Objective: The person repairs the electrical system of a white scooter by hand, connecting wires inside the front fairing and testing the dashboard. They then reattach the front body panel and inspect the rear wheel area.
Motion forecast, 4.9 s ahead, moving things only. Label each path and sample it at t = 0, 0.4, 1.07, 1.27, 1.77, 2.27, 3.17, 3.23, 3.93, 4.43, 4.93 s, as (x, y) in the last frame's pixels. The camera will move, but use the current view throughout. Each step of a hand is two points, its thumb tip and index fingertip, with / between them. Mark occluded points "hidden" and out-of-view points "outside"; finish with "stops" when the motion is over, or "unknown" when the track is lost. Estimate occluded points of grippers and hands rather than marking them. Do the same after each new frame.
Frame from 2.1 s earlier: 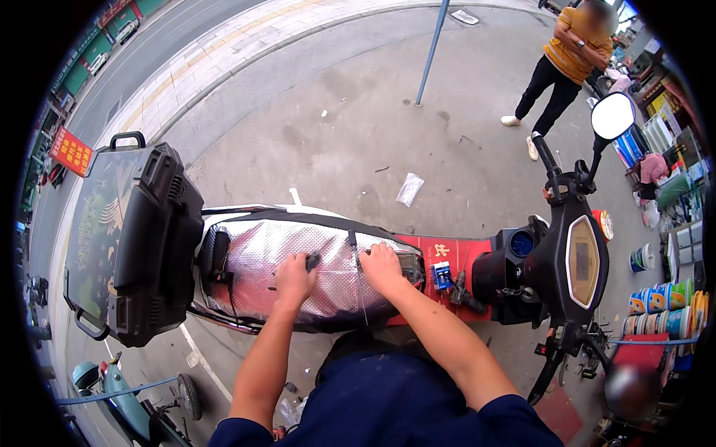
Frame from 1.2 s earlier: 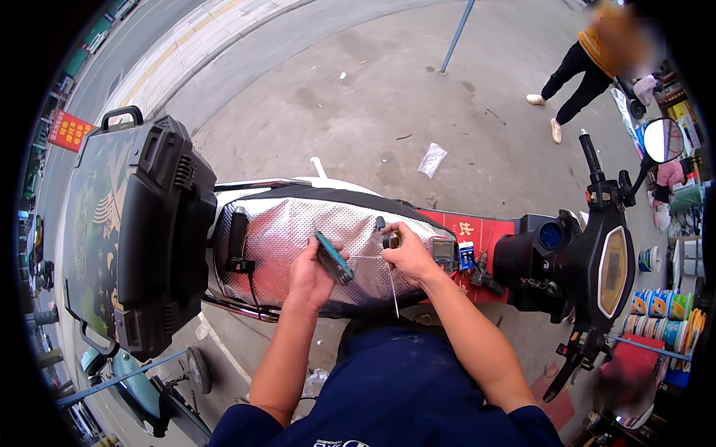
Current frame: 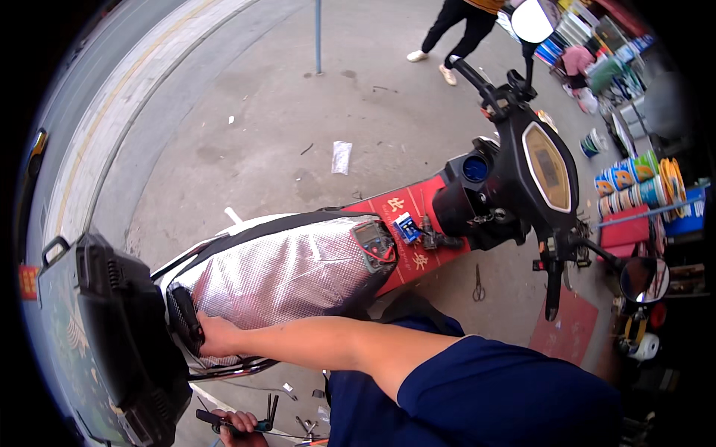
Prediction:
bunch of teal and black hand tools: (233, 421) (262, 304) (268, 314) (273, 311) (303, 288) (481, 294) (573, 354) (577, 347) (595, 253) hidden hidden
black throttle grip with switch and cable: (187, 316) (441, 252) hidden hidden hidden hidden hidden hidden hidden hidden hidden
left hand: (212, 433)/(223, 416) (263, 291)/(265, 287) (260, 293)/(266, 298) (266, 293)/(270, 295) (297, 263)/(311, 274) (487, 274)/(488, 284) (471, 305)/(467, 304) (497, 299)/(492, 298) (572, 287)/(566, 293) (606, 280)/(604, 289) (595, 276)/(594, 288)
right hand: (203, 347)/(203, 324) (448, 287)/(452, 280) (436, 303)/(439, 301) (420, 252)/(422, 255) (404, 313)/(397, 315) (475, 312)/(471, 303) (575, 348)/(571, 348) (580, 342)/(577, 342) (592, 251)/(589, 254) (589, 248)/(589, 249) (585, 258)/(583, 260)

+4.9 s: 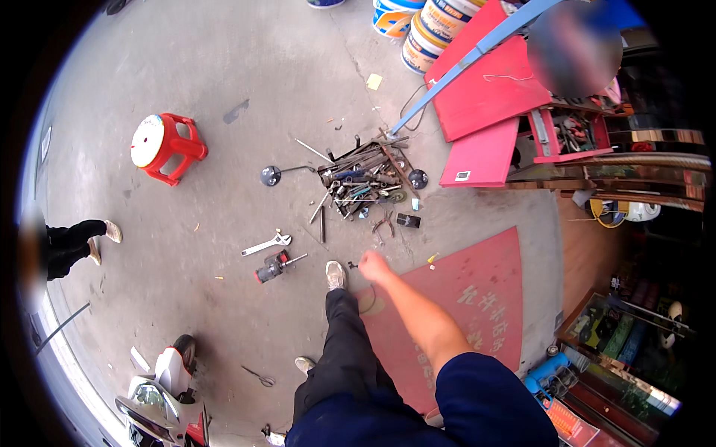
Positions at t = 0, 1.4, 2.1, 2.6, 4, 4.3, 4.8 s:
white and black handlebar fairing panel: (143, 420) (139, 431) outside hidden hidden hidden hidden
left hand: (268, 439)/(281, 446) outside/(288, 445) outside outside outside outside outside
right hand: (360, 262)/(362, 261) (141, 360)/(147, 362) (123, 414)/(127, 419) (121, 438)/(127, 443) (121, 421)/(131, 427) (116, 426)/(123, 424) outside

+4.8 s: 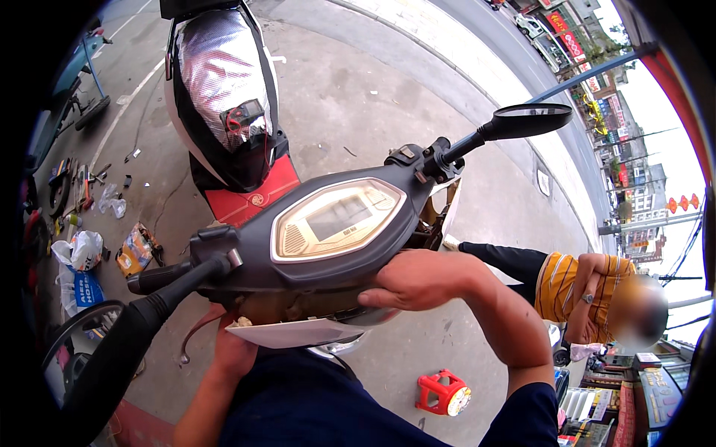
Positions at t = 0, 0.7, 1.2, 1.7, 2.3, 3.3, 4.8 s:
white and black handlebar fairing panel: (364, 316) (330, 317) (356, 297) (346, 288) (331, 287) (353, 303) (360, 310)
left hand: (252, 316)/(257, 290) (217, 285)/(245, 282) (219, 295)/(238, 284) (212, 307)/(233, 288) (205, 300)/(224, 286) (215, 287)/(237, 276) (202, 297)/(222, 287)
right hand: (368, 301)/(375, 291) (349, 312)/(350, 296) (402, 282)/(371, 270) (396, 276)/(368, 265) (383, 277)/(361, 266) (400, 291)/(372, 275) (393, 301)/(373, 279)

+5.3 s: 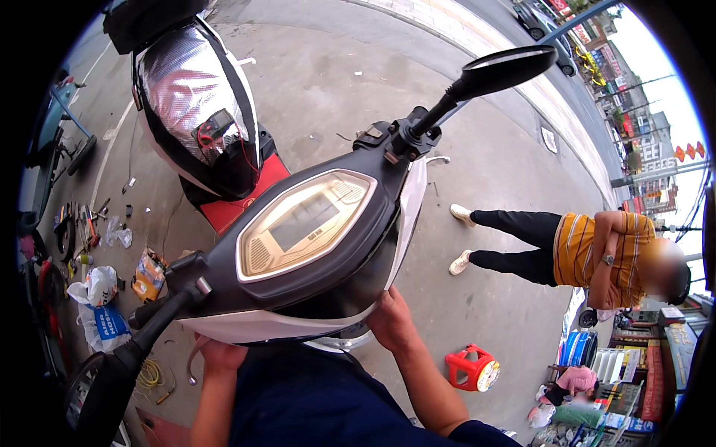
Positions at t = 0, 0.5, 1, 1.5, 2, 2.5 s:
white and black handlebar fairing panel: (356, 302) (330, 278) (348, 274) (345, 280) (347, 280) (343, 298)
left hand: (201, 311)/(220, 296) (284, 413)/(292, 376) (366, 251)/(364, 184) (365, 248)/(368, 188) (373, 238)/(359, 228) (275, 337)/(236, 290)
right hand: (387, 291)/(367, 272) (360, 287)/(350, 275) (352, 294)/(347, 273) (350, 296)/(347, 271) (348, 290)/(345, 273) (351, 302)/(352, 278)

